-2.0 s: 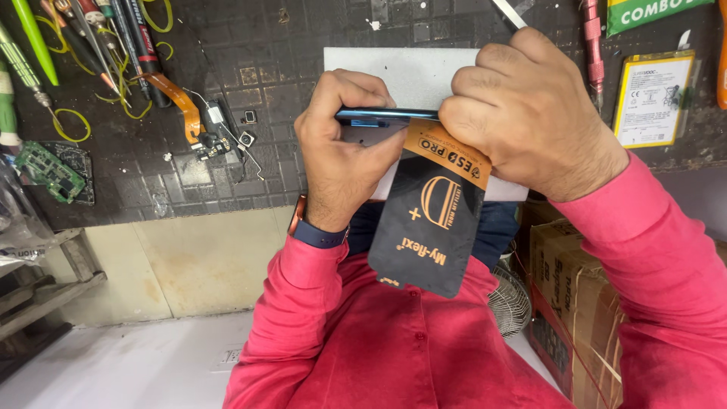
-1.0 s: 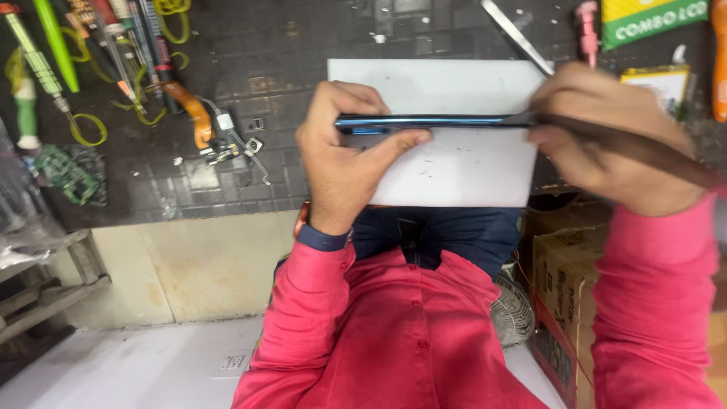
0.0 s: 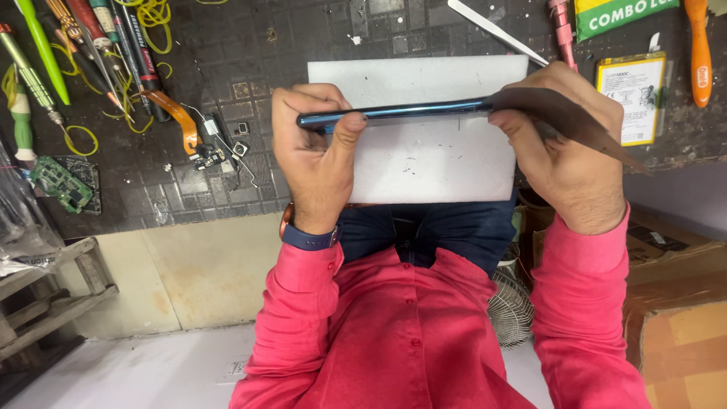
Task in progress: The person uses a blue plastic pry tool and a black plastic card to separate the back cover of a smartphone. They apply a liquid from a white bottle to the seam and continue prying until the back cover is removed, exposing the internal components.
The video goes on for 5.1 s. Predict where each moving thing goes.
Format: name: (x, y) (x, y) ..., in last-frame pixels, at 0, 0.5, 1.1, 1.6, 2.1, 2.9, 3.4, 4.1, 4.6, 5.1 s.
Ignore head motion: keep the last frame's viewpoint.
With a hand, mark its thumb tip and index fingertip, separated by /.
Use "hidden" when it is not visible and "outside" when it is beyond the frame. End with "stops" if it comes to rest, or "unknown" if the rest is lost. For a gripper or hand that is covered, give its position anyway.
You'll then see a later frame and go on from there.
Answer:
blue smartphone: (407, 112) (453, 126) (466, 110) (456, 134) (478, 152) (498, 137) (510, 120) (522, 123) (517, 131) (522, 141)
black plastic card with orange print: (562, 119) (677, 206) (417, 224) (578, 191) (634, 170) (645, 186) (652, 179) (649, 181) (634, 195) (637, 215)
left hand: (364, 116)/(327, 114) (371, 126)/(349, 116) (403, 116)/(405, 105) (497, 172)/(454, 135) (502, 171)/(449, 125) (522, 151)/(458, 103) (510, 155)/(488, 90) (479, 160)/(499, 102) (486, 166)/(495, 118) (515, 157)/(498, 132)
right hand: (494, 109)/(503, 101) (562, 120)/(595, 109) (503, 129)/(555, 117) (482, 141)/(528, 135) (529, 178)/(595, 129) (557, 153)/(603, 160) (556, 139)/(591, 145) (541, 138)/(570, 145) (526, 138)/(552, 146) (514, 146)/(545, 156)

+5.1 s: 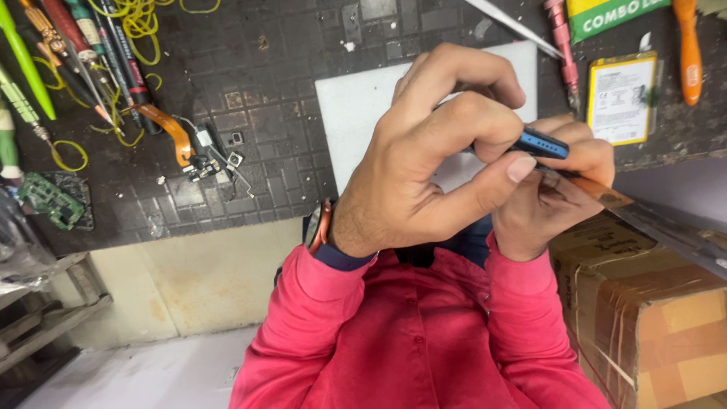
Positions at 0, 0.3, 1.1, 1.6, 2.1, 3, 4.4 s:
blue smartphone: (525, 144) (524, 154) (519, 157) (523, 159) (481, 134) (484, 163) (410, 147)
black plastic card with orange print: (642, 216) (657, 233) (652, 225) (680, 225) (627, 206) (690, 130) (574, 109)
left hand: (520, 165)/(503, 139) (518, 180)/(487, 166) (522, 192)/(479, 163) (533, 192)/(491, 159) (507, 186)/(427, 101) (427, 147)/(450, 110) (351, 60)/(392, 72)
right hand: (516, 148)/(546, 156) (501, 155)/(548, 163) (492, 167)/(528, 162) (576, 190)/(609, 164) (538, 165)/(583, 162) (573, 180)/(629, 153) (472, 157)/(472, 146)

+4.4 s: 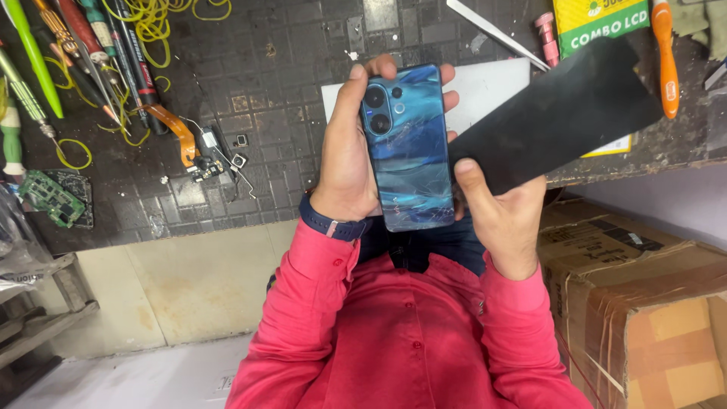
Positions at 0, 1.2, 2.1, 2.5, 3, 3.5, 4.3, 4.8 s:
blue smartphone: (408, 149) (418, 154) (418, 158) (420, 159) (422, 157) (417, 160) (418, 161) (424, 163)
black plastic card with orange print: (557, 116) (566, 96) (527, 115) (526, 117) (580, 116) (561, 121) (562, 117) (558, 98)
left hand: (354, 67)/(393, 79) (369, 74)/(405, 88) (376, 79)/(410, 93) (381, 80)/(413, 92) (386, 76)/(415, 89) (381, 77)/(411, 91) (382, 78)/(414, 93) (393, 82)/(423, 99)
right hand: (465, 159)/(464, 150) (467, 147)/(461, 155) (464, 151)/(456, 135) (469, 149)/(462, 127) (478, 146)/(468, 138) (466, 151)/(453, 156) (469, 146)/(453, 143) (476, 131)/(462, 119)

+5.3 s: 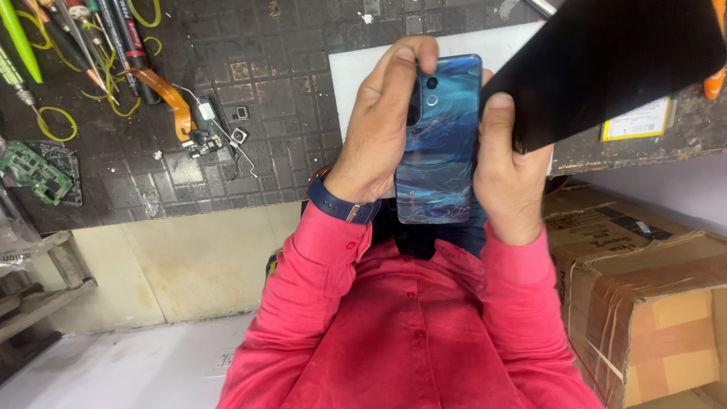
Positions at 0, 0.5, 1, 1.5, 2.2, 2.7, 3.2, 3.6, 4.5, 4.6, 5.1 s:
black plastic card with orange print: (608, 62) (585, 48) (585, 56) (575, 55) (566, 52) (587, 77) (619, 73) (586, 51) (624, 89) (617, 107) (563, 114)
left hand: (402, 48)/(433, 72) (413, 47)/(457, 46) (436, 57)/(465, 58) (440, 63)/(467, 64) (432, 58)/(464, 59) (442, 63)/(466, 70) (441, 61)/(468, 63) (435, 62)/(465, 65) (435, 64)/(464, 72) (437, 62)/(464, 69) (448, 63)/(470, 74)
right hand: (496, 97)/(479, 89) (496, 97)/(490, 111) (497, 94)/(487, 107) (499, 94)/(491, 102) (496, 95)/(490, 109) (501, 100)/(489, 111) (511, 93)/(489, 115) (500, 111)/(508, 101) (492, 114)/(474, 122) (492, 116)/(472, 120) (506, 105)/(491, 118)

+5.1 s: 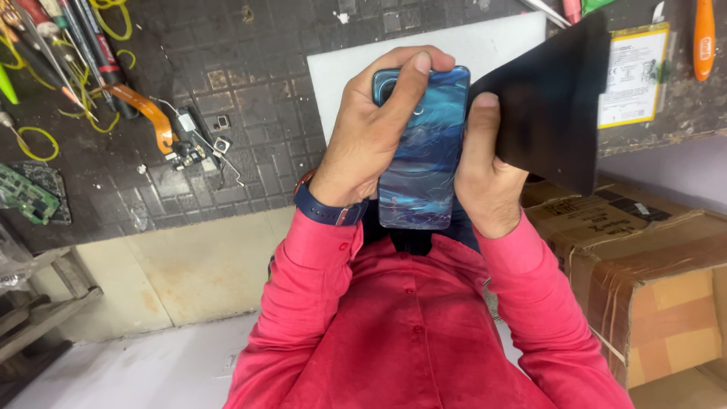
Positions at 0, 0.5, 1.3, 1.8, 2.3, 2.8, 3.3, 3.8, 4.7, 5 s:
blue smartphone: (419, 148) (420, 149) (400, 137) (395, 188) (414, 192) (421, 141) (412, 135) stops
black plastic card with orange print: (548, 105) (525, 101) (534, 1) outside outside outside (490, 3) (486, 5) (486, 45) (489, 74)
left hand: (424, 61)/(448, 69) (426, 63)/(450, 68) (412, 71)/(433, 39) (409, 71)/(429, 39) (431, 80)/(448, 49) (409, 52)/(443, 18) (395, 49)/(432, 14) stops
right hand: (488, 98)/(475, 112) (492, 96)/(486, 81) (635, 83)/(602, 58) unknown

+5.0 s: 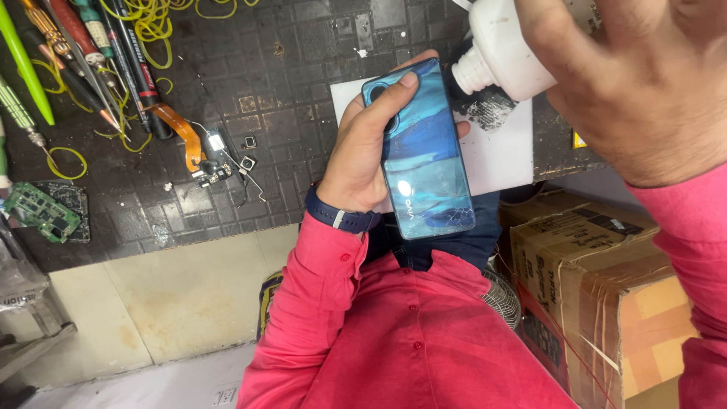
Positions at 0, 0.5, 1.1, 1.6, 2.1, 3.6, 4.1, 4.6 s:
blue smartphone: (420, 151) (420, 150) (422, 151) (423, 150) (417, 158) (424, 167) (419, 173) (420, 175)
black plastic card with orange print: (483, 102) (484, 98) (521, 44) (528, 34) (547, 40) (523, 49) (525, 53) (513, 63)
left hand: (408, 79)/(434, 55) (411, 77)/(438, 54) (415, 81)/(440, 56) (413, 80)/(438, 53) (417, 83)/(443, 58) (433, 100)/(452, 88) (396, 83)/(452, 101) (408, 86)/(461, 117)
right hand: (563, 80)/(577, 29) (568, 66)/(581, 12) (591, 28)/outside (603, 19)/outside (465, 99)/(463, 95) (481, 92)/(478, 85) (476, 100)/(478, 96) (460, 100)/(471, 99)

